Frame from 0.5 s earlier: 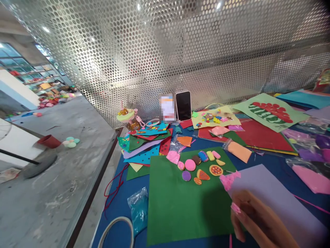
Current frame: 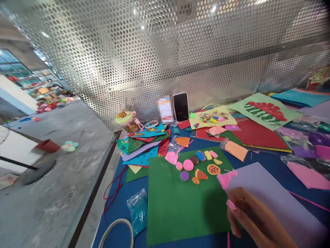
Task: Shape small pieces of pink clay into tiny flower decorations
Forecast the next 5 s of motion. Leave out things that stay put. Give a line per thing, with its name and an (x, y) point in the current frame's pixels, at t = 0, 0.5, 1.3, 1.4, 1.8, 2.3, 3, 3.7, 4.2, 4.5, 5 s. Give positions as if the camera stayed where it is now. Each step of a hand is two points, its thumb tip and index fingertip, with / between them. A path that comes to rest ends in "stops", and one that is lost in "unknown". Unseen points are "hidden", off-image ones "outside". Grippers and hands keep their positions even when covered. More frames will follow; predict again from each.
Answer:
tiny pink clay flower: (231, 205) (231, 202) (222, 198) (216, 190) (214, 175) (212, 174) (211, 175) (211, 174) (211, 175) (212, 176) (209, 185)
small pink clay petal: hidden hidden (204, 192) (207, 189) (209, 176) (209, 175) hidden hidden hidden hidden hidden
right hand: (231, 204)/(231, 218) (233, 205)/(232, 214) (221, 198)/(220, 201) (215, 192)/(215, 194) (214, 176)/(211, 175) (210, 175)/(210, 177) (211, 178)/(209, 176) (211, 179)/(207, 175) (211, 179)/(209, 179) (210, 180)/(210, 179) (207, 190)/(207, 188)

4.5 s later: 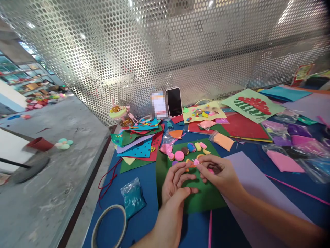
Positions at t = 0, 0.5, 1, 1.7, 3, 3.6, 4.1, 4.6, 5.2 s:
tiny pink clay flower: (196, 162) (194, 170) (193, 170) (231, 167) (202, 164) (200, 183) (193, 187) (193, 191) (196, 191)
clear plastic bag of pink clay: (167, 147) (167, 147) (167, 147) (169, 147) (192, 160) (189, 176) (182, 174) stops
left hand: (191, 185)/(187, 164) (194, 182)/(193, 169) (190, 183)/(183, 164) (167, 149)/(167, 142) (179, 177)/(192, 170) (175, 177)/(188, 180) (170, 176)/(182, 171) (172, 177)/(179, 178) (165, 172)/(169, 172)
right hand: (194, 166)/(195, 166) (192, 175)/(192, 173) (192, 175)/(193, 173) (230, 172)/(227, 172) (203, 166)/(200, 166) (196, 185)/(196, 188) (193, 189)/(192, 188) (192, 193)/(195, 194) (194, 192)/(196, 196)

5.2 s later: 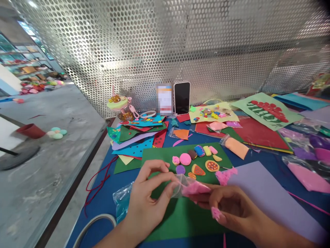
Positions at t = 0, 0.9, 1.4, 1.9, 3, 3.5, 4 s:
tiny pink clay flower: (216, 213) (199, 215) hidden hidden (195, 144) (192, 144) (193, 146)
clear plastic bag of pink clay: (191, 187) (184, 204) (184, 201) stops
left hand: (171, 180)/(178, 182) (164, 127)/(167, 129) (161, 108)/(163, 109) (175, 132)/(173, 136) (190, 170)/(193, 148) stops
right hand: (213, 214)/(214, 219) (199, 217)/(198, 221) unknown

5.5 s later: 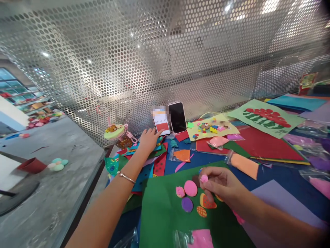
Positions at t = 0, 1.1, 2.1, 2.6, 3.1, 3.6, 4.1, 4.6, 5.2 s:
tiny pink clay flower: (204, 178) (211, 184) (209, 186) (210, 185) (209, 183) (204, 188) (204, 195) (206, 194) (204, 196)
right hand: (201, 184)/(202, 186) (206, 188)/(210, 191) (206, 192)/(207, 191) (208, 190)/(209, 189) (207, 189)/(207, 187) (204, 190)/(202, 191) (210, 195)/(206, 199) (209, 194)/(206, 199) (206, 197)/(203, 200)

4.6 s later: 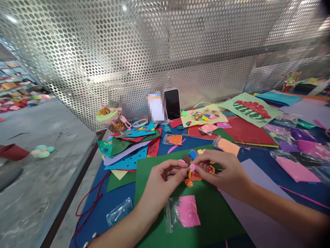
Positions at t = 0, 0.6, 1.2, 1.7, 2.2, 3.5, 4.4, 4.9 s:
tiny pink clay flower: (192, 167) (190, 168) (192, 172) (197, 180) (201, 177) (207, 179) (210, 183) hidden
left hand: (190, 171)/(188, 167) (190, 173)/(190, 168) (191, 176)/(194, 173) (196, 181)/(196, 182) (200, 178)/(198, 180) (207, 181)/(206, 182) (210, 185)/(210, 184) (211, 192)/(216, 188)
right hand: (194, 167)/(192, 170) (192, 169)/(190, 172) (189, 183)/(190, 178) (197, 187)/(198, 185) (218, 223)/(215, 231) (219, 190)/(213, 190) (215, 182)/(212, 186) (239, 176)/(236, 180)

